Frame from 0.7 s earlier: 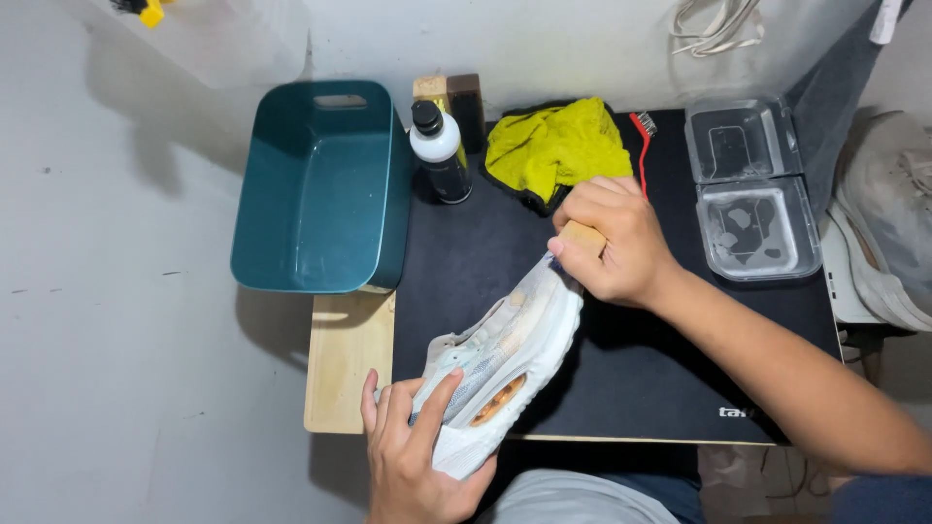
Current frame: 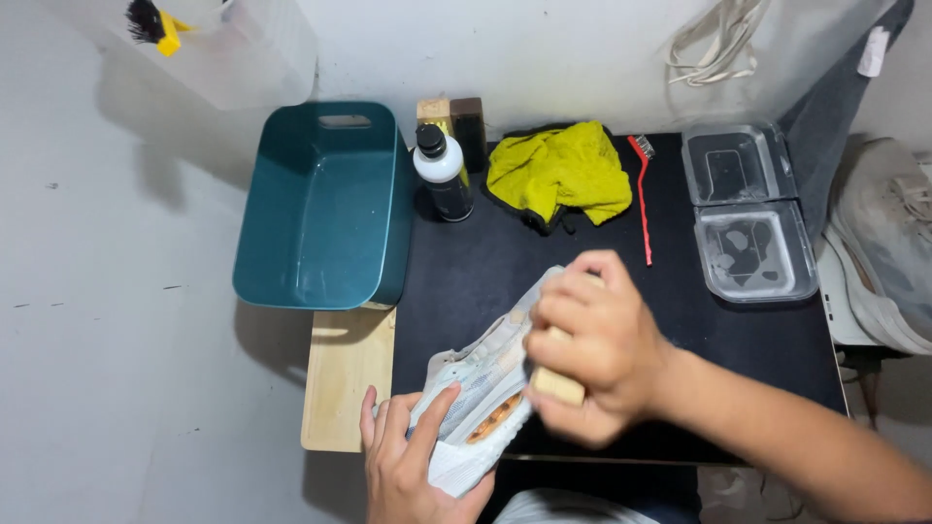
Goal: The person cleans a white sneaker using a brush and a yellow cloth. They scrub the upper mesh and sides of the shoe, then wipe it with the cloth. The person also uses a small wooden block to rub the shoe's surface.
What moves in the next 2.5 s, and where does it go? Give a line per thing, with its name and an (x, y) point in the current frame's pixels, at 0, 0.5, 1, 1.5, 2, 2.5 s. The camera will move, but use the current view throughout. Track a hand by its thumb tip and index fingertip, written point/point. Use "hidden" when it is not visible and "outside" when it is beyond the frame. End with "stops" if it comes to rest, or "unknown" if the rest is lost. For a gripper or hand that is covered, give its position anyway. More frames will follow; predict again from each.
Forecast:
white sneaker: (488, 381) (494, 371) (507, 355) (560, 357) (516, 361) (476, 354)
wooden brush with blue bristles: (561, 371) (638, 292) (709, 352) (698, 407) (697, 369) (718, 369)
left hand: (491, 455)/(456, 388) (487, 448)/(443, 381) (519, 441)/(450, 372) (539, 437)/(510, 389) (508, 427)/(459, 384) (490, 430)/(416, 362)
right hand: (529, 389)/(552, 359) (683, 253)/(624, 279) (769, 324)/(694, 334) (699, 425)/(662, 331) (674, 414)/(688, 346) (698, 401)/(750, 373)

